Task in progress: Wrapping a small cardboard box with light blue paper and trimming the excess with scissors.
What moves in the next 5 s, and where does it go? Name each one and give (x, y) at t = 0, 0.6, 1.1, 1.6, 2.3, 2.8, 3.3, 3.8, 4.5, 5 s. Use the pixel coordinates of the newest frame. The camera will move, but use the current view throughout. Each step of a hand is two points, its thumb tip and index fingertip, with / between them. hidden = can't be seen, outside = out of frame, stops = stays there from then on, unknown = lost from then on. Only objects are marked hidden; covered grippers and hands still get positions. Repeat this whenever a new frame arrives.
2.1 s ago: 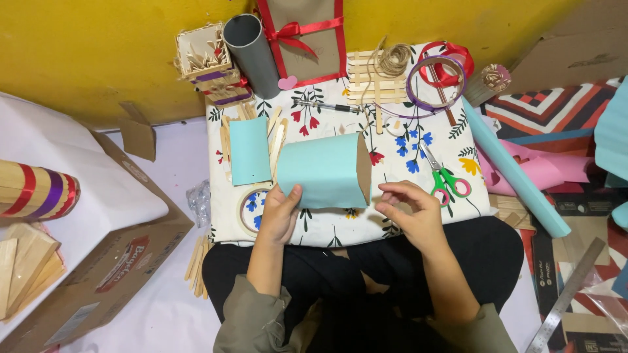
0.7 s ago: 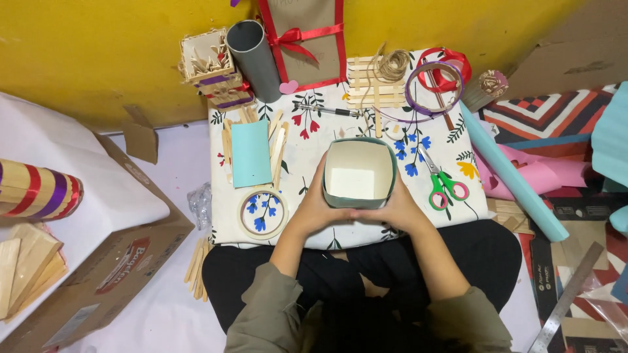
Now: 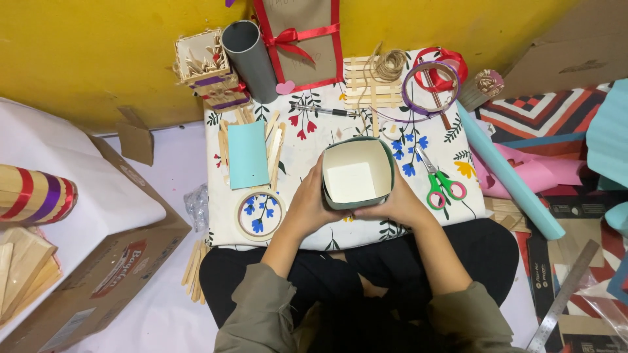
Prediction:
small box wrapped in light blue paper: (357, 174) (358, 183) (362, 175) (363, 175) (365, 151) (366, 157) stops
small light blue paper rectangle: (248, 155) (248, 155) (243, 150) (304, 120) stops
wooden popsicle stick: hidden hidden hidden hidden hidden (318, 214) (336, 233) (349, 229) stops
wooden popsicle stick: hidden hidden hidden hidden hidden (324, 213) (355, 210) (354, 201) (348, 210) (350, 213)
left hand: (355, 214)/(324, 149) (353, 225)/(325, 161) (265, 173)/(238, 154) (278, 156)/(267, 143) (257, 156)/(256, 152) (337, 219)/(332, 218) (333, 231)/(345, 219) (355, 249)/(353, 226) (292, 233)/(277, 214) (352, 205)/(315, 155)
right hand: (353, 215)/(376, 151) (359, 223)/(372, 161) (354, 217)/(374, 163) (356, 216)/(378, 161) (352, 190)/(397, 136) (352, 229)/(351, 223) (382, 214)/(380, 211) (383, 208)/(378, 206) (374, 211)/(372, 207) (363, 194)/(377, 173)

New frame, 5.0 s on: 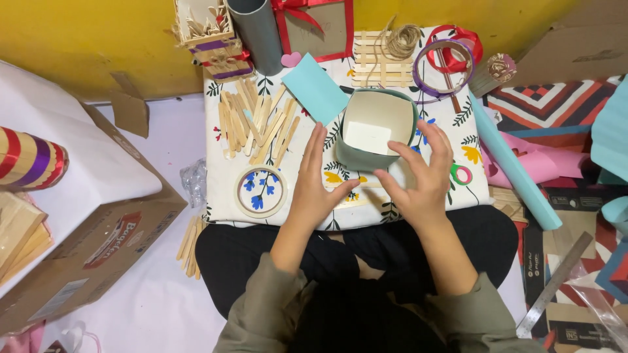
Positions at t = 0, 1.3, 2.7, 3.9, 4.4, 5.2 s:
white tape roll: (260, 190) (260, 190) (260, 190) (308, 217) (313, 217) (314, 217)
left hand: (361, 179)/(326, 125) (369, 178)/(335, 108) (315, 179)/(308, 131) (329, 241)/(320, 228) (336, 244)/(331, 226) (337, 244)/(332, 227)
right hand: (373, 166)/(389, 145) (357, 190)/(375, 133) (379, 187)/(416, 118) (327, 237)/(331, 220) (338, 233)/(344, 225) (339, 234)/(345, 220)

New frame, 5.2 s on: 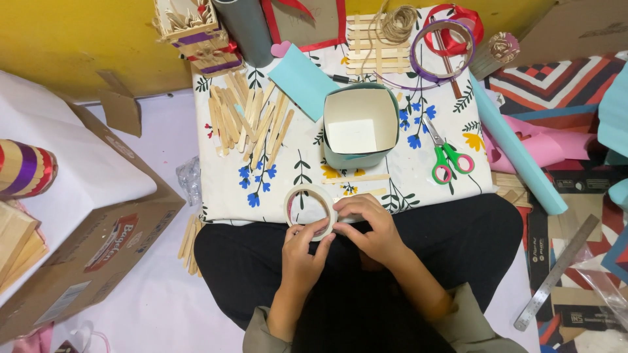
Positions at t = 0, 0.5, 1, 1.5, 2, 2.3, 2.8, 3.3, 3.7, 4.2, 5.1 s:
white tape roll: (309, 212) (310, 212) (301, 211) (287, 230) (311, 249) (323, 255) (329, 261) (329, 261) (330, 259) (270, 213) (262, 190)
green and pink scissors: (446, 154) (446, 154) (446, 154) (446, 156) (455, 171) (402, 254) (376, 258) (371, 261) (368, 260) (394, 250) (394, 229)
short strip of white tape: hidden hidden (334, 228) (301, 212) (314, 218) (330, 223) (345, 235) (345, 236) (344, 232) (291, 205) (350, 228)
left hand: (333, 239)/(327, 222) (333, 239)/(328, 223) (328, 234)/(317, 210) (290, 229)/(291, 218) (313, 243)/(312, 218) (329, 254)/(328, 221) (340, 262)/(344, 233) (340, 264)/(347, 234) (336, 266)/(344, 227) (297, 230)/(284, 187) (350, 243)/(337, 208)
right hand: (335, 229)/(340, 215) (335, 229)/(341, 212) (343, 235)/(345, 228) (447, 175)/(463, 161) (472, 194)/(463, 168) (402, 293)/(392, 244) (387, 303)/(374, 269) (380, 304)/(371, 271) (383, 308)/(372, 262) (388, 294)/(385, 242) (359, 241)/(373, 223)

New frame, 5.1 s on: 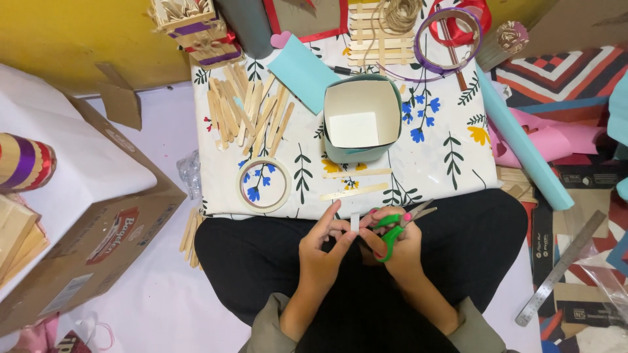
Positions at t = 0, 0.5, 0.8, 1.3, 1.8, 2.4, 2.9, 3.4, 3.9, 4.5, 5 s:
green and pink scissors: (398, 225) (399, 230) (399, 226) (372, 253) (362, 250) (360, 251) (363, 253) (365, 252) (362, 248) (361, 248) (381, 228)
short strip of white tape: (354, 223) (363, 222) (361, 222) (344, 208) (347, 207) (347, 210) (351, 211) (354, 213) (351, 212) (351, 216) (355, 232)
left hand: (354, 238)/(341, 203) (362, 240)/(347, 209) (359, 236)/(357, 231) (343, 227)/(348, 221) (350, 227)/(352, 227) (348, 228)/(349, 227) (350, 229)/(352, 229) (354, 231)/(355, 234) (351, 229)/(353, 229) (351, 232)/(353, 232) (348, 246)/(354, 250)
right hand: (363, 235)/(378, 218) (367, 234)/(381, 222) (367, 236)/(380, 221) (351, 287)/(355, 247) (348, 286)/(349, 257) (348, 285)/(349, 256) (349, 291)/(345, 252) (352, 290)/(350, 258) (347, 279)/(354, 264) (340, 277)/(354, 267) (370, 250)/(377, 206)

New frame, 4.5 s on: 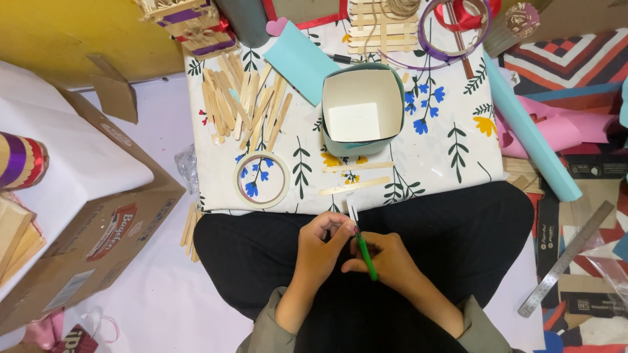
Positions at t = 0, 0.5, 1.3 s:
green and pink scissors: (362, 243) (383, 223) (434, 148)
short strip of white tape: (351, 211) (356, 227) (355, 218)
left hand: (351, 227)/(354, 227) (348, 242)/(354, 246) (350, 238)/(351, 240)
right hand: (341, 273)/(355, 262) (371, 244)/(378, 200) (439, 165)/(452, 136)

